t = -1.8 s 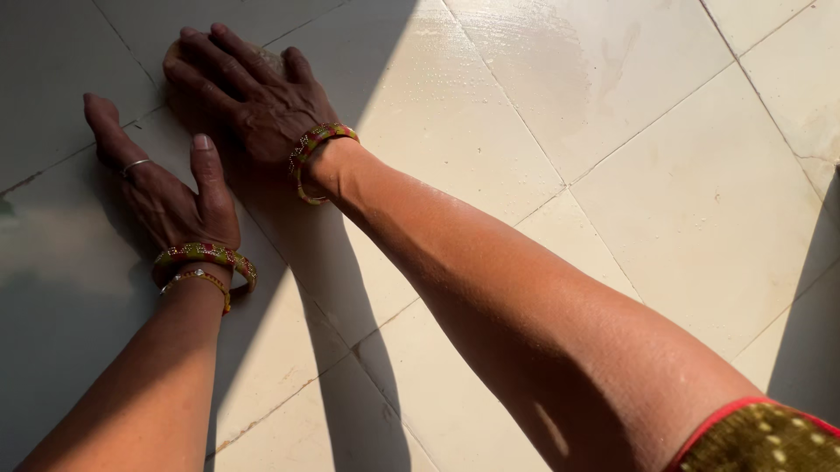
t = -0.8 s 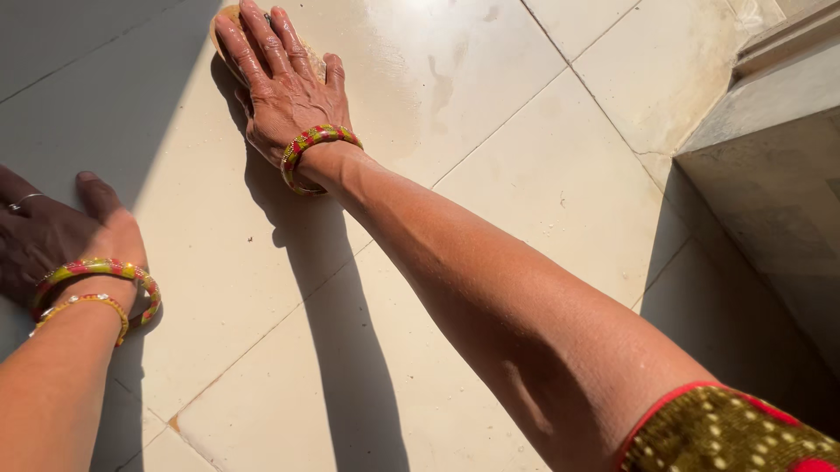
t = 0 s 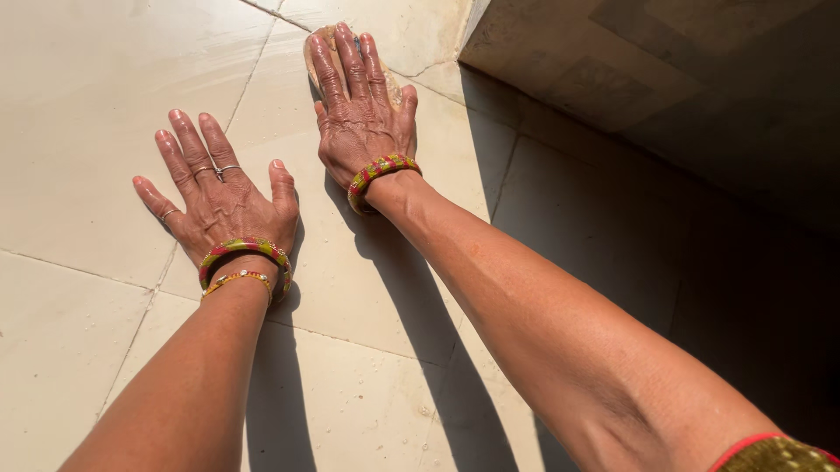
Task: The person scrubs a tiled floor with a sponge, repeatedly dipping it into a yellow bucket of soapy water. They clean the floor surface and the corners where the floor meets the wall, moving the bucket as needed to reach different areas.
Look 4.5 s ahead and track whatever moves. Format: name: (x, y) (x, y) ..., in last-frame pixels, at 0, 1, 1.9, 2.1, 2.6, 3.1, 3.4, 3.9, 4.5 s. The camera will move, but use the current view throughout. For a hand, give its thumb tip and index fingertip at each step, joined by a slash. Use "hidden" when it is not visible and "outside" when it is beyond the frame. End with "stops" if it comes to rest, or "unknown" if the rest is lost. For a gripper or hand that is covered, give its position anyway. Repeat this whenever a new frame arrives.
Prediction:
tan oval scrubber: (348, 72) (626, 189) (712, 230) (550, 154) (743, 238) (699, 287) (738, 276) (525, 162) outside
left hand: (275, 166)/(198, 113) (552, 204)/(553, 148) (554, 194)/(547, 145) (547, 170)/(536, 125) (583, 209)/(579, 152) (650, 237)/(658, 187) (651, 237)/(664, 190) (493, 149)/(507, 110) (241, 6)/outside
right hand: (327, 111)/(317, 40) (595, 211)/(619, 164) (673, 232)/(714, 200) (535, 186)/(554, 140) (707, 247)/(743, 211) (670, 311)/(703, 272) (701, 285)/(742, 251) (500, 184)/(529, 135) outside

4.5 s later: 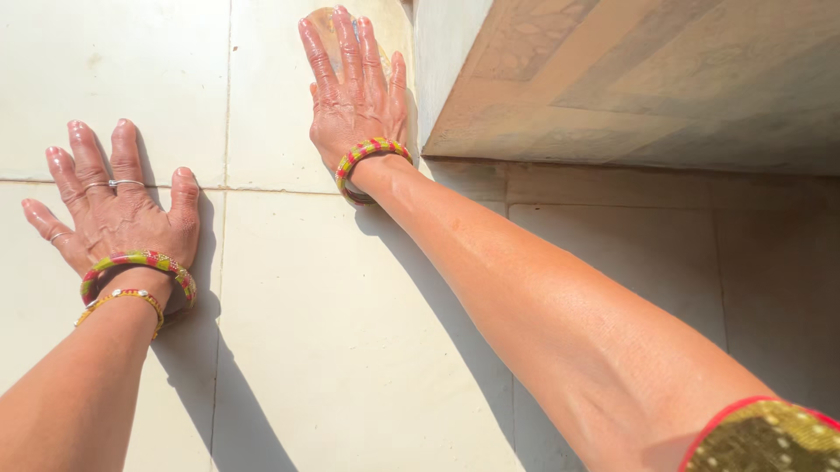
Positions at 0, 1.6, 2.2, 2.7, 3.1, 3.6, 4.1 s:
tan oval scrubber: (344, 52) outside outside outside outside outside outside
left hand: (183, 182)/(123, 130) outside outside outside outside outside outside
right hand: (321, 90)/(304, 23) outside (144, 1)/outside outside outside outside outside

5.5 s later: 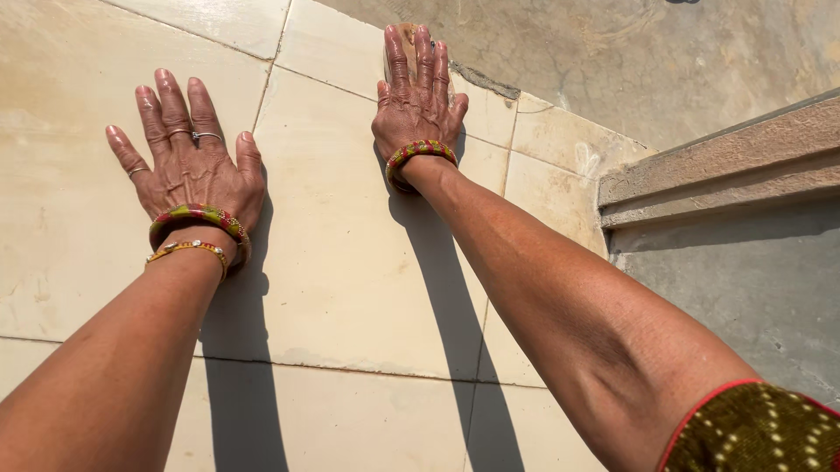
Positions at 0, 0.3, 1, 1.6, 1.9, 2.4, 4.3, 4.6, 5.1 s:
tan oval scrubber: (413, 60) (537, 118) (212, 250) (237, 288) (217, 342) (480, 282) (679, 399) (676, 420) (796, 419)
left hand: (243, 140)/(190, 82) (390, 195)/(370, 134) (209, 257)/(143, 234) unknown
right hand: (387, 90)/(392, 32) (513, 137)/(534, 91) (242, 289)/(169, 252) (255, 332)/(203, 286) (243, 386)/(172, 367) (449, 312)/(451, 265) (645, 417)/(675, 389) (656, 444)/(668, 424) (766, 422)/(802, 397)

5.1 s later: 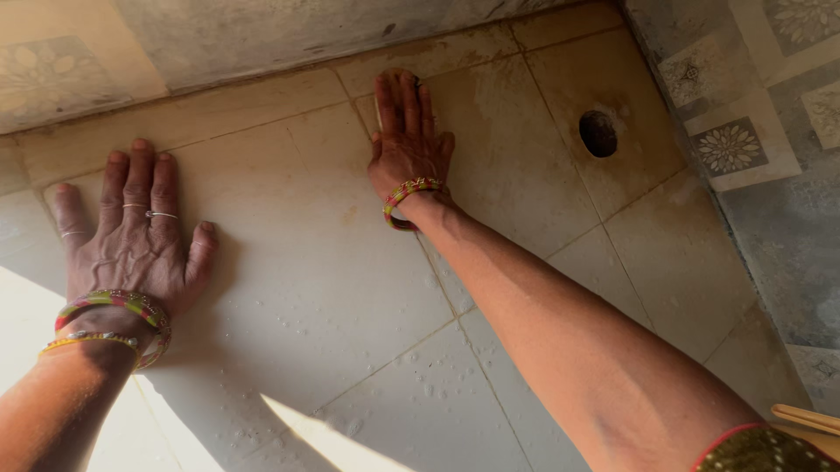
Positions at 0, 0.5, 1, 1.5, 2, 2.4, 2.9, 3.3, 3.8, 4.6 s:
tan oval scrubber: (400, 108) (412, 106) (497, 83) (516, 54) (451, 117) (515, 56) (487, 106) (579, 38) (592, 20) (610, 39)
left hand: (205, 224)/(157, 155) (375, 150)/(354, 90) (420, 144)/(415, 79) (427, 145)/(419, 81) (417, 146)/(418, 89) (420, 131)/(422, 75) (456, 119)/(455, 69) (512, 88)/(518, 39) (518, 89)/(525, 37) (567, 69)/(565, 19)
right hand: (381, 136)/(380, 74) (402, 142)/(390, 83) (470, 114)/(482, 61) (487, 72)/(514, 21) (425, 142)/(441, 85) (486, 70)/(515, 23) (474, 137)/(476, 81) (555, 44)/(584, 15) (565, 29)/outside (589, 46)/(616, 15)

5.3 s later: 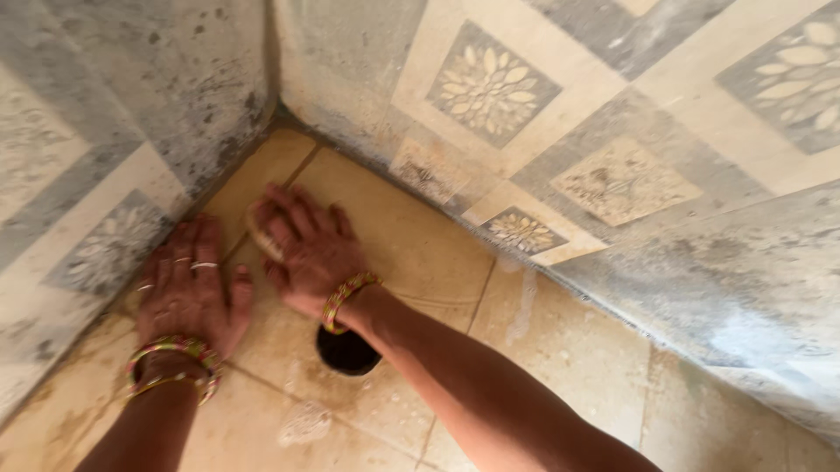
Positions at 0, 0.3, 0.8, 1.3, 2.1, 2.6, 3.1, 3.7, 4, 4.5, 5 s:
tan oval scrubber: (282, 229) (294, 159) (243, 228) (316, 162) (391, 326) (363, 232) (272, 371) (226, 350) (199, 306) outside (367, 393)
left hand: (240, 271)/(207, 219) (254, 277)/(220, 214) (248, 279)/(193, 210) (265, 281)/(215, 212) (350, 373)/(335, 308) (345, 369)/(301, 309) (249, 374)/(174, 341) (134, 436)/(91, 375) (104, 444)/(9, 381) outside (360, 442)/(316, 385)
right hand: (271, 268)/(260, 211) (261, 181)/(286, 132) (238, 282)/(213, 216) (290, 200)/(286, 148) (385, 365)/(365, 313) (345, 264)/(345, 212) (289, 434)/(244, 383) (215, 397)/(185, 340) (167, 349)/(152, 284) outside (363, 434)/(339, 380)

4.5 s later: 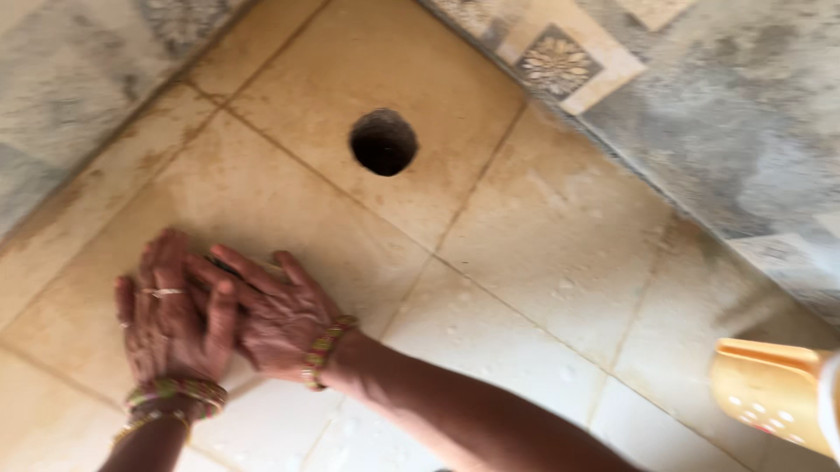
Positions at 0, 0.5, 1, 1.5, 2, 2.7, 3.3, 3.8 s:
tan oval scrubber: (230, 282) (390, 197) (453, 169) (453, 118) (606, 229) (461, 86) (607, 183) (519, 177)
left hand: (232, 284)/(178, 235) (382, 237)/(346, 186) (425, 209)/(415, 156) (420, 195)/(416, 143) (449, 200)/(450, 149) (465, 162)/(438, 109) (483, 187)/(489, 141) (468, 195)/(475, 151)
right hand: (225, 340)/(187, 285) (385, 234)/(366, 178) (436, 203)/(435, 147) (431, 146)/(440, 92) (584, 254)/(607, 205) (442, 111)/(443, 60) (588, 206)/(597, 163) (499, 195)/(513, 154)

